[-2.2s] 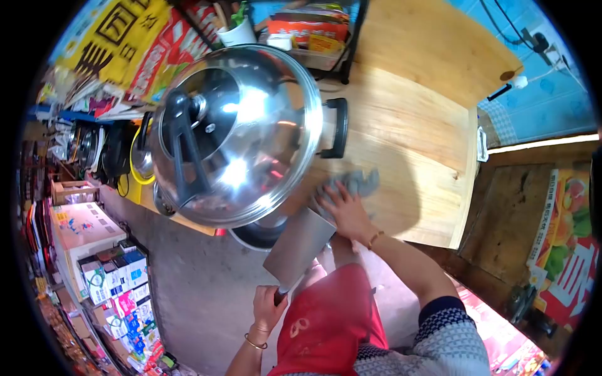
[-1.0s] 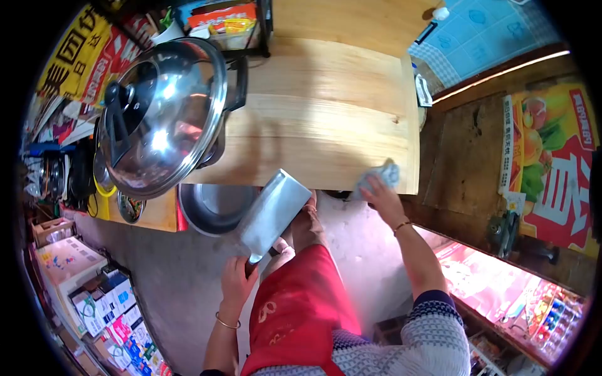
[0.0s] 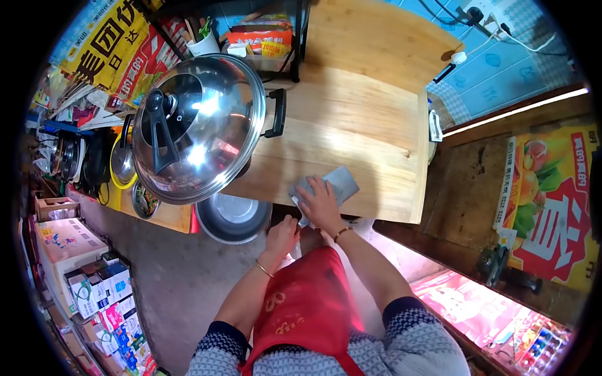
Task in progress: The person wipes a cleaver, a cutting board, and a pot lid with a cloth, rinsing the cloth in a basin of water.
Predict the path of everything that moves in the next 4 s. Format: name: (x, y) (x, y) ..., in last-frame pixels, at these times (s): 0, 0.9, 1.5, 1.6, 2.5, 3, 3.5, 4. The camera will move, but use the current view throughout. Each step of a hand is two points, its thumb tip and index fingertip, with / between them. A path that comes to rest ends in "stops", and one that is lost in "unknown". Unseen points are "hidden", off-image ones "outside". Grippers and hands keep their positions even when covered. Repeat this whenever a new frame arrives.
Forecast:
steel cleaver with dark handle: (331, 190) (282, 273) (255, 230) (259, 217) hidden hidden hidden hidden
grey-blue cloth: (305, 193) (355, 210) (301, 164) (295, 147) (302, 112) (287, 103) (289, 92) (255, 30)
large wok with domed steel lid: (199, 127) (199, 127) (199, 127) (199, 127) (199, 127) (202, 126) (203, 123) (193, 116)
left hand: (300, 231)/(295, 225) (266, 292)/(259, 281) (260, 279)/(250, 273) (264, 269)/(252, 262) (283, 169)/(274, 163) (149, 205)/(149, 203) (123, 143)/(124, 137) (114, 136)/(106, 125)
right hand: (302, 203)/(301, 187) (371, 198)/(357, 185) (273, 171)/(275, 160) (273, 143)/(278, 136) (313, 103)/(311, 97) (281, 104)/(297, 87) (282, 85)/(291, 69) (253, 38)/(262, 21)

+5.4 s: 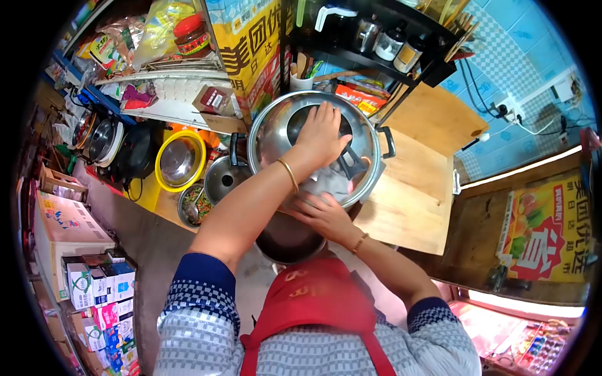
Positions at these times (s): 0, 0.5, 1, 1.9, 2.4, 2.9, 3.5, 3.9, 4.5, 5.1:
grey-blue cloth: (326, 185) (321, 119) (371, 186) (255, 121) (364, 119) (341, 168) (320, 213) (255, 191) (225, 223) (233, 219)
left hand: (347, 136)/(335, 108) (322, 136)/(327, 119) (326, 143)/(336, 115) (360, 168)/(360, 146) (360, 170)/(361, 146) (332, 205)/(327, 177) (263, 225)/(255, 213) (252, 207)/(244, 199) (217, 242)/(217, 238) (228, 235)/(227, 228)
right hand: (310, 222)/(294, 210) (325, 137)/(321, 112) (379, 192)/(368, 174) (256, 121)/(250, 122) (365, 123)/(369, 112) (314, 231)/(318, 209) (311, 218)/(321, 209) (256, 199)/(256, 183) (228, 228)/(225, 218) (233, 229)/(234, 219)

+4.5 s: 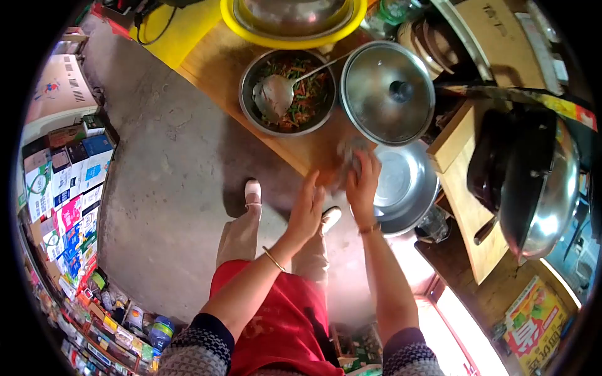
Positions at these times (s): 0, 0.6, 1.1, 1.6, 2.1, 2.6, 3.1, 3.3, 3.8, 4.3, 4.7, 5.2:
grey-blue cloth: (350, 158) (351, 149) (368, 143) (355, 206) (461, 167) (474, 263) (492, 253) (480, 263) (424, 216) (385, 166) (381, 168) (399, 200)
left hand: (322, 190)/(316, 174) (339, 177)/(336, 160) (349, 161)/(348, 145) (349, 201)/(349, 183) (470, 207)/(479, 186) (488, 261)/(500, 250) (490, 253)/(499, 244) (491, 262)/(500, 255) (410, 241)/(415, 225) (377, 180)/(377, 166) (376, 180)/(379, 167) (390, 172)/(378, 166)
right hand: (351, 169)/(357, 150) (342, 164)/(353, 149) (363, 147)/(375, 137) (348, 223)/(360, 207) (451, 195)/(461, 181) (465, 273)/(480, 266) (492, 256)/(499, 254) (477, 266)/(486, 265) (417, 224)/(429, 213) (377, 174)/(392, 164) (379, 180)/(389, 168) (408, 206)/(410, 195)

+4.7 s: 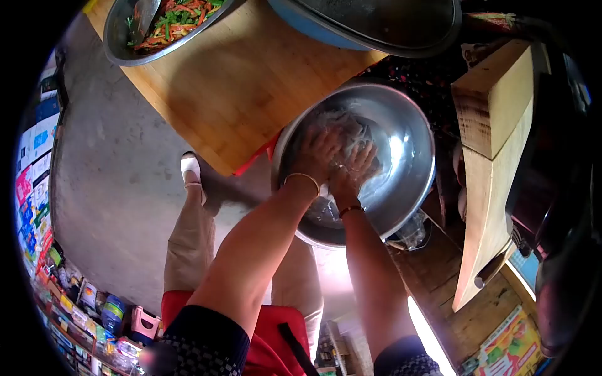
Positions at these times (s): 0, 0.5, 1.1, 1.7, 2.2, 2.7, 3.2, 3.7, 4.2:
grey-blue cloth: (342, 141) (363, 198) (349, 177) (355, 164) (357, 148) (341, 160) (341, 195) (339, 162) (336, 205)
left hand: (330, 159)/(339, 139) (351, 144)/(335, 135) (336, 164)/(331, 150) (353, 176)/(353, 158) (337, 165)/(353, 167) (343, 176)/(313, 159) (343, 162)/(352, 171) (325, 167)/(304, 154) (351, 166)/(354, 171)
right hand: (337, 160)/(355, 143) (378, 214)/(383, 192) (373, 177)/(381, 165) (354, 208)/(361, 194) (341, 185)/(352, 173) (335, 184)/(347, 167) (326, 230)/(328, 220) (345, 177)/(361, 165) (322, 243)/(321, 230)

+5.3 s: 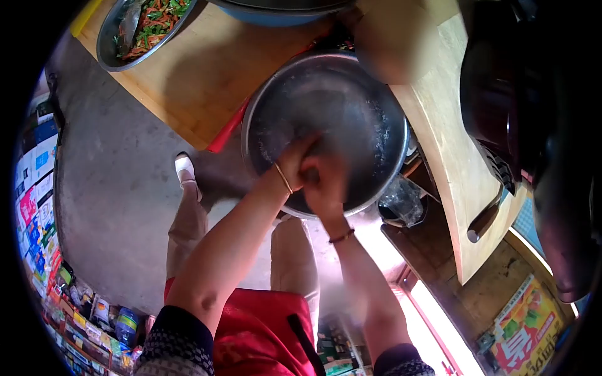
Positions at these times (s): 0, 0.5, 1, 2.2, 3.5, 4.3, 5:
grey-blue cloth: (318, 155) (305, 152) (314, 153) (308, 144) (317, 154) (315, 146) (314, 151)
left hand: (318, 136)/(316, 132) (291, 132)/(303, 132) (306, 141)/(285, 122) (306, 143)/(281, 126) (316, 137)/(296, 133) (299, 145)/(297, 133) (296, 144)/(302, 132)
right hand: (309, 171)/(305, 166) (308, 150)/(312, 139) (315, 156)/(318, 149) (307, 163)/(307, 152) (313, 158)/(313, 147) (337, 138)/(344, 134) (328, 163)/(330, 146)

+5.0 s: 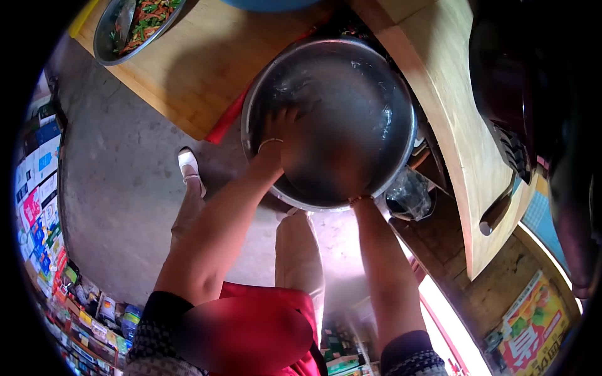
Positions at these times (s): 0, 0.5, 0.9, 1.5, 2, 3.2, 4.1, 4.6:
grey-blue cloth: (318, 141) (348, 141) (383, 150) (326, 124) (326, 120) (325, 159) (323, 160) (332, 214)
left hand: (300, 133)/(305, 121) (319, 116)/(317, 110) (367, 106)/(361, 99) (307, 125)/(319, 99) (319, 148)/(330, 139) (297, 157)/(324, 143) (329, 164)/(334, 150) (343, 183)/(362, 180)
right hand: (333, 153)/(335, 136) (389, 168)/(387, 145) (421, 170)/(412, 158) (329, 160)/(335, 128) (330, 133)/(332, 114) (329, 158)/(306, 154) (328, 159)/(329, 145) (346, 197)/(300, 203)

